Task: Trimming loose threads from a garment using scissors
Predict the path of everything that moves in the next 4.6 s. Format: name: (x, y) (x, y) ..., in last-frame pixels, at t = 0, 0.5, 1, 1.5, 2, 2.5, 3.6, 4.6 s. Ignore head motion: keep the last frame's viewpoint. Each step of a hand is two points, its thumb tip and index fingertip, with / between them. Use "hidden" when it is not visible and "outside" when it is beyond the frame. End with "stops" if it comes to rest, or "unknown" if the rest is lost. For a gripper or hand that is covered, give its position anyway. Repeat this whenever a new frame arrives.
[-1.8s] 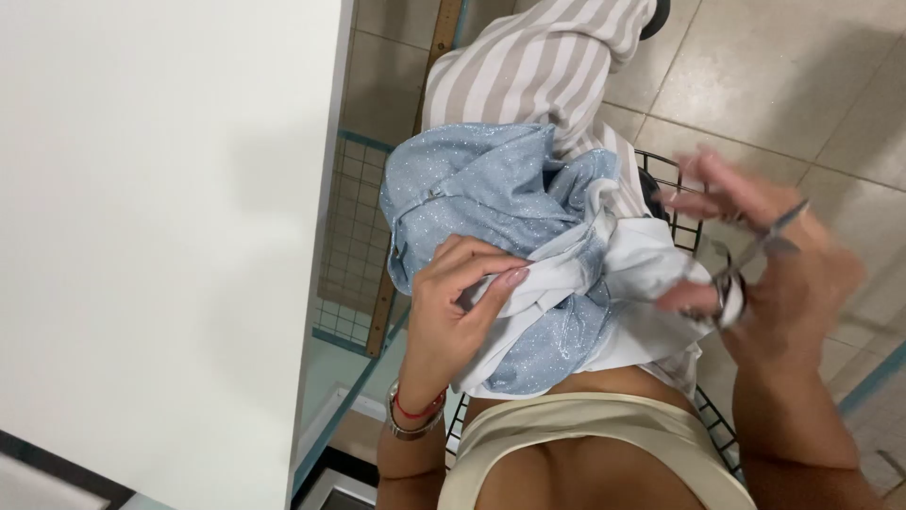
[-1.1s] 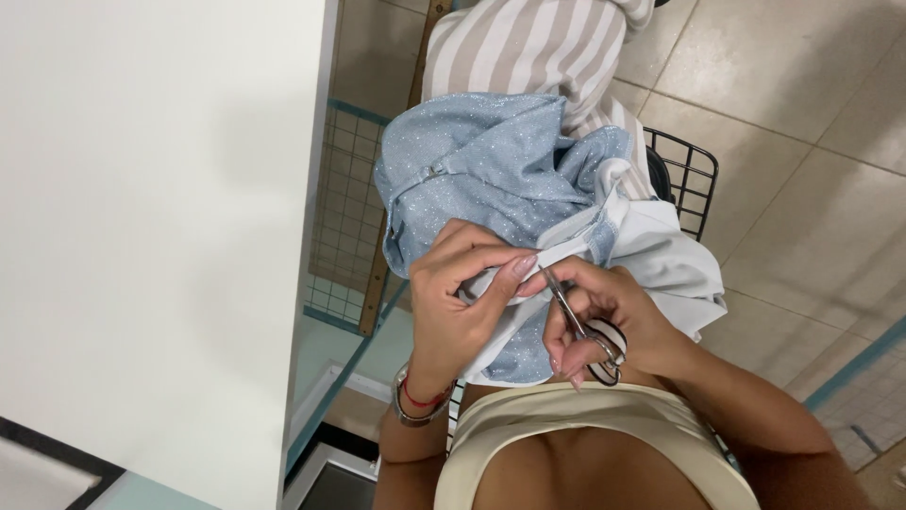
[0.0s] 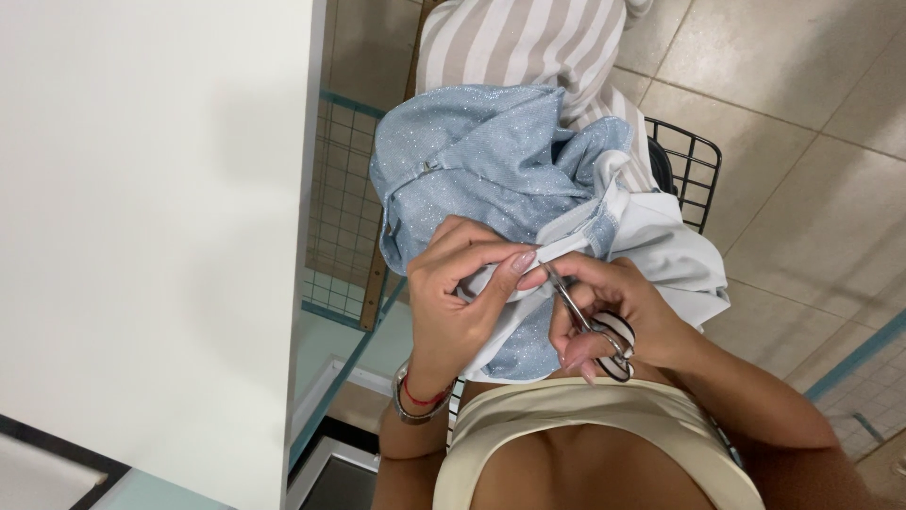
small metal scissors: (585, 322) (578, 317) (570, 311) (586, 309) (586, 313) (586, 312) (585, 313) (593, 304)
right hand: (557, 367)/(529, 287) (546, 360)/(530, 292) (529, 352)/(525, 294) (557, 355)/(537, 291) (557, 355)/(536, 286) (560, 348)/(540, 271) (551, 352)/(531, 291) (558, 339)/(546, 274)

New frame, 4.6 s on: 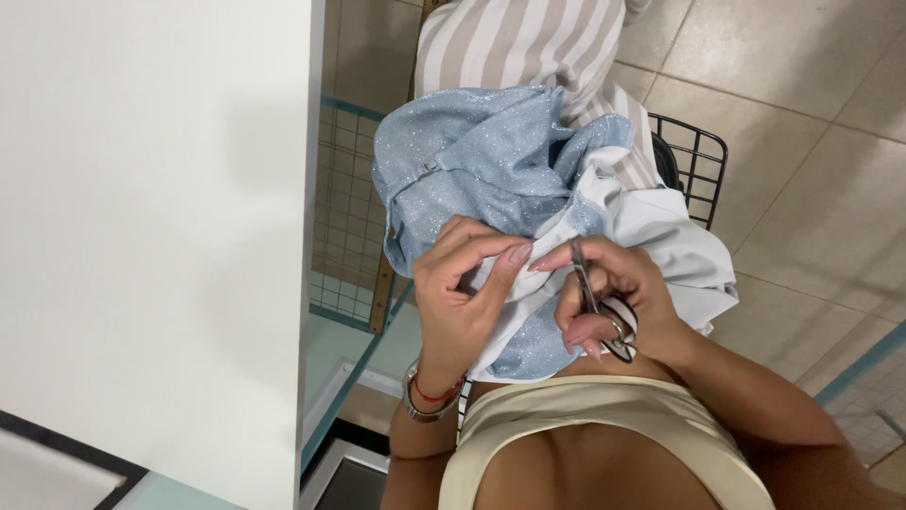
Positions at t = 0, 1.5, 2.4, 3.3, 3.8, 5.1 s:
small metal scissors: (593, 303) (580, 314) (580, 315) (580, 315) (609, 280) (621, 267)
right hand: (559, 338)/(545, 274) (547, 354)/(530, 295) (546, 355)/(527, 294) (546, 355)/(527, 295) (551, 258)/(568, 233) (575, 222)/(571, 228)

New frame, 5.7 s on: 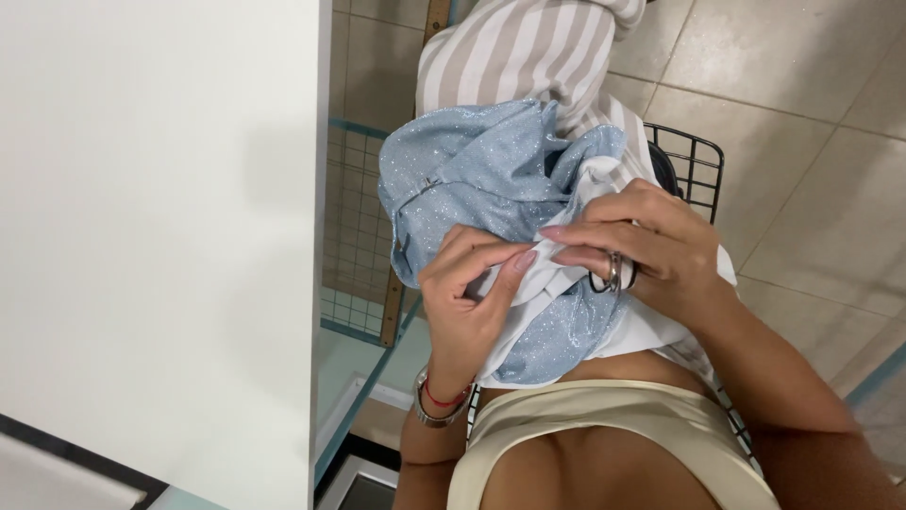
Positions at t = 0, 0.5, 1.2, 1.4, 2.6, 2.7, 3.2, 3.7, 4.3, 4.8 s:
small metal scissors: (614, 271) (615, 267) (626, 274) (626, 285) (623, 266) (625, 258) (636, 244) (620, 333) (607, 324) (604, 320)
left hand: (532, 254)/(535, 247) (534, 253)/(537, 247) (523, 265)/(535, 281) (532, 277)/(536, 288) (532, 270)/(536, 258) (529, 270)/(539, 252) (557, 284)/(558, 266) (534, 269)/(546, 256) stops
right hand: (553, 248)/(554, 228) (581, 207)/(570, 224) (589, 244)/(587, 245) (602, 255)/(594, 256) (569, 260)/(565, 242) (572, 248)/(572, 221) (576, 253)/(596, 207) (586, 393)/(559, 311) (577, 377)/(533, 298) (573, 376)/(538, 305)

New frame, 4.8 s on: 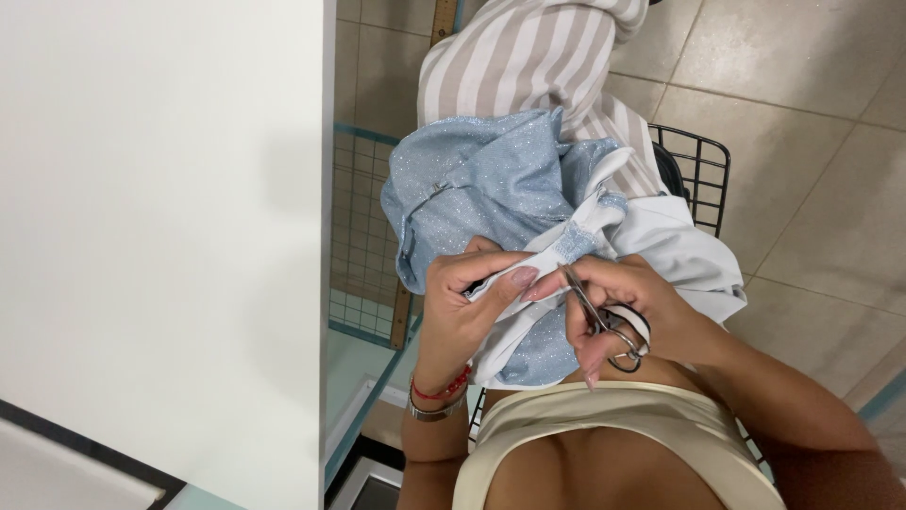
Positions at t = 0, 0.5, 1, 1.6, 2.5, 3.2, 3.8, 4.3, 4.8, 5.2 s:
right hand: (569, 375)/(535, 305) (559, 352)/(545, 310) (569, 366)/(535, 314) (582, 363)/(541, 313) (594, 359)/(536, 303) (594, 359)/(537, 306) (588, 363)/(535, 310) (584, 364)/(535, 308) (586, 365)/(535, 310) (592, 361)/(539, 308)

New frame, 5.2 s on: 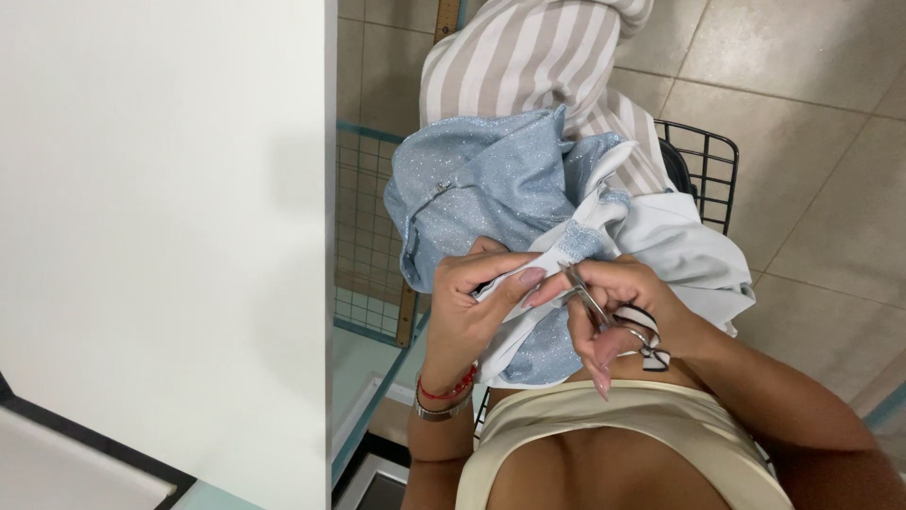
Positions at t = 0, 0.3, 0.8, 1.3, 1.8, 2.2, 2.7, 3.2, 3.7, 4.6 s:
right hand: (594, 362)/(542, 309) (595, 365)/(540, 313) (596, 359)/(540, 313) (597, 361)/(539, 311) (612, 349)/(540, 310) (607, 364)/(533, 307) (583, 364)/(525, 295) (600, 362)/(532, 300) (606, 362)/(535, 302) (611, 351)/(534, 300)

